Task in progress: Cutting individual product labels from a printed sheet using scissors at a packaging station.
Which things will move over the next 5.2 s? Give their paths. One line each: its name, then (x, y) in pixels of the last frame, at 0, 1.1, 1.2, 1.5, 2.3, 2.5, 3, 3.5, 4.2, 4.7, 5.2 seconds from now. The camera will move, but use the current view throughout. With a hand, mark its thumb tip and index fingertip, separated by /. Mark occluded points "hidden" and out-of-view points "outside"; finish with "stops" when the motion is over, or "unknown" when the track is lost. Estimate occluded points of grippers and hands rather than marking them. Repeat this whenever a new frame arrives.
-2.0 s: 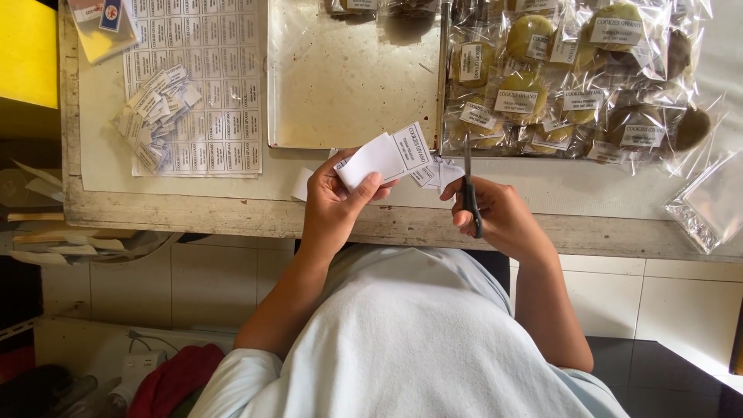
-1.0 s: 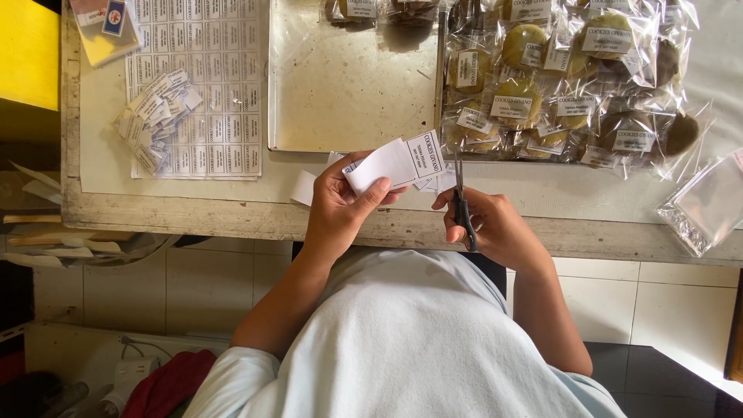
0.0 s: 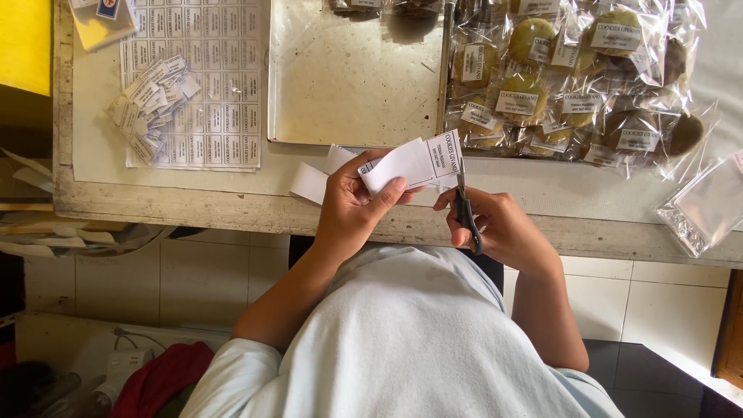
black-handled scissors: (462, 203) (459, 204) (456, 205) (455, 205) (452, 201) (452, 201) (454, 198) (454, 197) (454, 201) (450, 202) (482, 188)
folded paper label strip: (410, 164) (416, 159) (417, 160) (420, 161) (423, 161) (423, 162) (423, 161) (426, 167) (427, 179) (412, 183) (418, 192)
left hand: (403, 182)/(403, 158) (400, 184)/(409, 149) (402, 185)/(410, 149) (403, 186)/(411, 150) (408, 187)/(415, 149) (407, 186)/(415, 150) (406, 186)/(414, 150) (412, 192)/(421, 156) (418, 199)/(426, 166) (410, 197)/(416, 170) (418, 210)/(426, 180)
right hand: (445, 241)/(440, 212) (442, 244)/(438, 214) (441, 245)/(436, 216) (440, 248)/(434, 217) (436, 243)/(435, 214) (435, 241)/(436, 215) (433, 238)/(440, 219) (434, 236)/(442, 222) (430, 234)/(442, 225) (429, 228)/(437, 225) (433, 196)/(451, 186)

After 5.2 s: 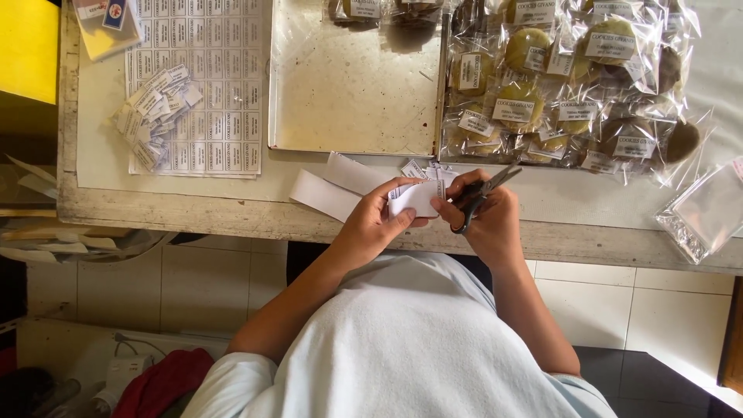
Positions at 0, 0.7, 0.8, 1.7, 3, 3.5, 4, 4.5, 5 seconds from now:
black-handled scissors: (479, 194) (492, 201) (496, 201) (508, 190) (446, 207) (448, 207) stops
folded paper label strip: (416, 199) (419, 200) (420, 202) (426, 191) (422, 170) (426, 170) stops
left hand: (416, 216)/(424, 186) (408, 202)/(410, 172) (407, 202)/(410, 172) (403, 204)/(421, 195) (409, 191)/(416, 165) (411, 194)/(417, 167) (413, 195)/(418, 167) (409, 192)/(416, 165) (414, 198)/(421, 170)
right hand: (431, 202)/(449, 193) (436, 203)/(462, 203) (439, 201)/(465, 202) (453, 187)/(476, 186) (430, 253)/(427, 218) (433, 254)/(430, 220) (432, 252)/(432, 219) (433, 245)/(437, 222) (433, 242)/(437, 221)

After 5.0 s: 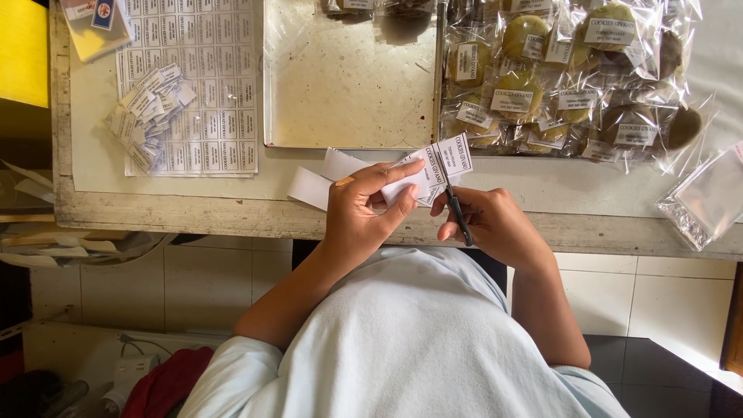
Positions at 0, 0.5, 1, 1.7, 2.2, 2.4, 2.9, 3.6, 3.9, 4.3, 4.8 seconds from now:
black-handled scissors: (452, 197) (453, 199) (465, 194) (516, 180) (458, 200) (439, 223) (438, 205) (440, 205) (443, 203) stops
folded paper label strip: (425, 168) (426, 177) (417, 183) (427, 178) (412, 166) (407, 161) (407, 166) (410, 171) (412, 171) (415, 175) (418, 174)
left hand: (412, 193)/(419, 165) (415, 196)/(425, 170) (417, 192)/(423, 165) (408, 188)/(422, 177) (408, 180)/(418, 159) (404, 176)/(408, 153) (405, 183)/(410, 156) (404, 191)/(413, 164) (407, 191)/(415, 166) (410, 193)/(419, 168) (417, 194)/(426, 169)
right hand: (432, 236)/(437, 215) (433, 233)/(437, 215) (438, 212)/(443, 206) (455, 177)/(478, 179) (437, 237)/(436, 198) (421, 260)/(428, 228) (419, 247)/(425, 222) (424, 246)/(429, 224) (428, 242)/(435, 226) (429, 238)/(435, 220) (429, 231)/(434, 213)

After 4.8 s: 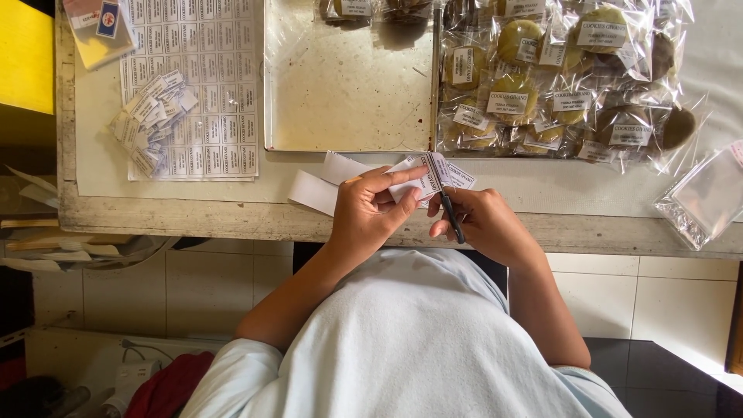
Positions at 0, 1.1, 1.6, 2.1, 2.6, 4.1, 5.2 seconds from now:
black-handled scissors: (446, 201) (494, 179) (501, 177) (462, 199) (440, 203) stops
folded paper label strip: (417, 175) (421, 178) (428, 176) (421, 161) (425, 160) (430, 168) (431, 170)
left hand: (416, 195)/(424, 171) (421, 189)/(426, 158) (421, 187)/(421, 176) (411, 173)/(409, 162) (416, 176)/(413, 164) (422, 183)/(418, 167) (422, 186)/(422, 172)
right hand: (428, 232)/(434, 215) (438, 180)/(462, 176) (444, 176)/(468, 174) (431, 238)/(441, 207) (423, 241)/(424, 216) (423, 238)/(429, 218) (422, 230)/(430, 224)

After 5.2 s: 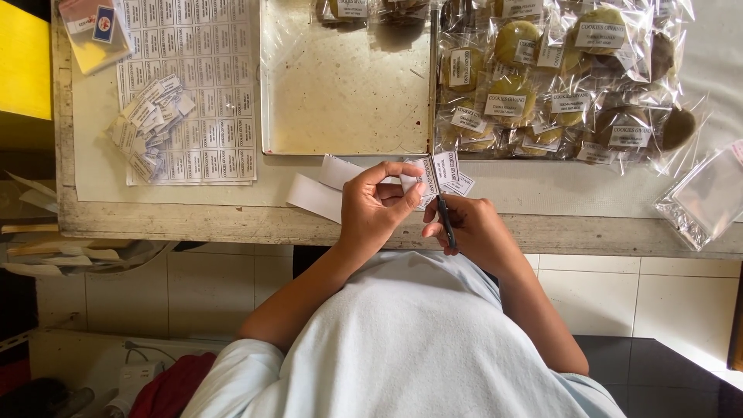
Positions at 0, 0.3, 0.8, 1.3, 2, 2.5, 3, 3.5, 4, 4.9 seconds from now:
black-handled scissors: (442, 204) (445, 203) (480, 192) (502, 183) (437, 211) (438, 206) (440, 205) stops
folded paper label strip: (428, 173) (419, 177) (421, 183) (427, 176) (423, 156) (427, 164) (427, 162) (427, 163) (430, 166) (431, 174)
left hand: (420, 190)/(419, 175) (420, 188)/(421, 173) (424, 198)/(417, 176) (416, 189)/(407, 156) (414, 174)/(400, 145) (417, 180)/(404, 150) (417, 180)/(404, 150) (416, 180)/(403, 150) (419, 183)/(407, 154) (425, 189)/(414, 160)
right hand: (420, 233)/(429, 227) (422, 227)/(430, 222) (431, 195)/(448, 189) (448, 181)/(466, 179) (418, 250)/(420, 220) (420, 244)/(422, 217) (421, 244)/(422, 215) (421, 238)/(428, 223) (422, 239)/(429, 221) (425, 233)/(433, 225)

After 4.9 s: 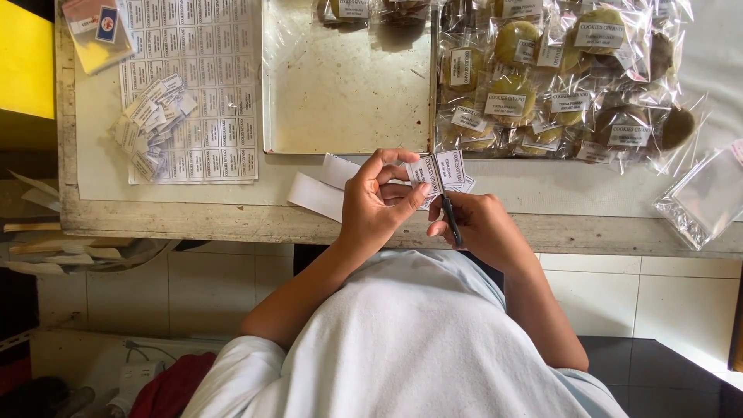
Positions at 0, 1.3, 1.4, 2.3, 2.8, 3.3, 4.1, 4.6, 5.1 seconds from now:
black-handled scissors: (446, 201) (486, 192) (480, 190) (502, 172) (515, 167) (519, 175) (519, 178) (455, 211) (450, 207)
folded paper label strip: (338, 170) (338, 170) (360, 180) (359, 174) (413, 173) (424, 157) (372, 170) (358, 179) (369, 189)
left hand: (426, 187)/(415, 159) (375, 172)/(373, 140) (357, 190)/(360, 151) (357, 168)/(354, 162) (380, 175)/(375, 168) (417, 229)/(382, 118) (383, 160)/(357, 155) (383, 158)/(344, 157) (394, 169)/(354, 169)
right hand: (426, 232)/(434, 223) (463, 197)/(471, 188) (464, 199)/(468, 192) (455, 180)/(473, 177) (444, 171)/(474, 167) (457, 164)/(482, 172) (457, 162)/(479, 169) (441, 259)/(434, 221) (431, 251)/(424, 215)

